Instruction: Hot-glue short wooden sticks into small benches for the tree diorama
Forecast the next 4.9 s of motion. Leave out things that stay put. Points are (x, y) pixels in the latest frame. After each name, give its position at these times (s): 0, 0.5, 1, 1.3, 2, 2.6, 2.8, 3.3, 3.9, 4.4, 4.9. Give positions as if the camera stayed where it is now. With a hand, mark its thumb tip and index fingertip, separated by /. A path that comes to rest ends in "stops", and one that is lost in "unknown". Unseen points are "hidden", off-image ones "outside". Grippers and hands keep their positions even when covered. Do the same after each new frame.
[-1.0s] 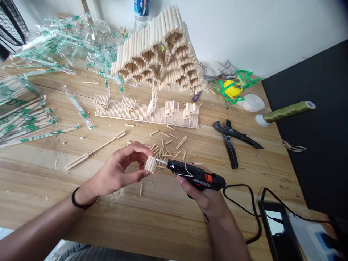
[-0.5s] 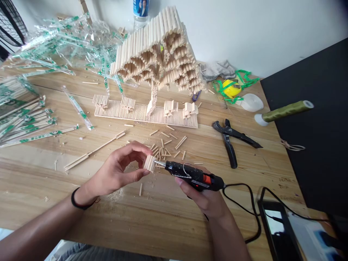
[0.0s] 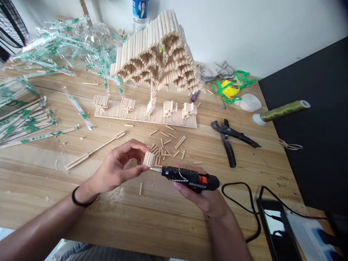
black hot glue gun: (189, 178) (210, 153) (203, 148) stops
small glued stick bench piece: (149, 159) (147, 154) (160, 146) (158, 129) (156, 123) hidden hidden hidden hidden hidden hidden
left hand: (147, 167)/(151, 153) (146, 161)/(146, 149) (155, 157)/(151, 137) (160, 138)/(150, 124) (159, 125)/(157, 114) unknown
right hand: (173, 184)/(170, 179) (203, 156)/(210, 152) (160, 165)/(150, 165) (164, 141)/(150, 139) (148, 145)/(146, 133) (152, 124)/(150, 107) (147, 116)/(153, 96) (149, 102)/(151, 96) (148, 97)/(150, 92) (149, 97)/(150, 93) (149, 95)/(151, 90)

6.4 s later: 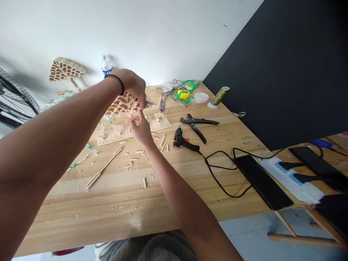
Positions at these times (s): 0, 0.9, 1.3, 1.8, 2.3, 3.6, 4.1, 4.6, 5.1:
left hand: (145, 109)/(138, 101) (145, 110)/(140, 100) (146, 110)/(140, 97) (144, 110)/(140, 102) (145, 110)/(141, 101) (144, 110)/(139, 102) (143, 98)/(133, 99) (142, 96)/(135, 96) (138, 80)/(130, 85)
right hand: (129, 120)/(133, 104) (131, 119)/(136, 107) (136, 112)/(139, 112) stops

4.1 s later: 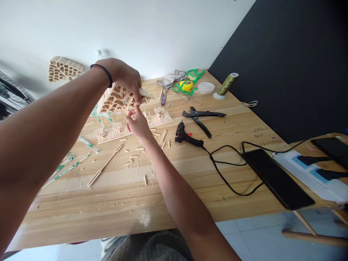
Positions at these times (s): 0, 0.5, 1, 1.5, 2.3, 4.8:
left hand: (140, 92)/(130, 94) (139, 91)/(131, 91) (133, 74)/(126, 80) (68, 94)/(88, 97) (98, 156)/(105, 159) (91, 210)/(89, 193)

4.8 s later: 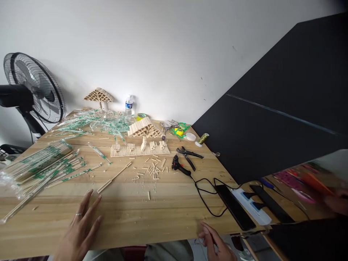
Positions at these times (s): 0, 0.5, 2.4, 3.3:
wooden stick tree diorama with base and benches: (144, 136) (144, 136) (139, 128) (134, 125)
left hand: (95, 218)/(99, 198) (101, 214)/(99, 195) (139, 128)/(137, 133) (136, 130)/(132, 135)
right hand: (205, 228)/(198, 226) (189, 211)/(188, 218) (186, 209)/(182, 215) (186, 209)/(182, 216)

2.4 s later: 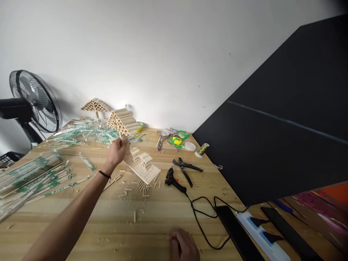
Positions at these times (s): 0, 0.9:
wooden stick tree diorama with base and benches: (129, 140) (123, 137)

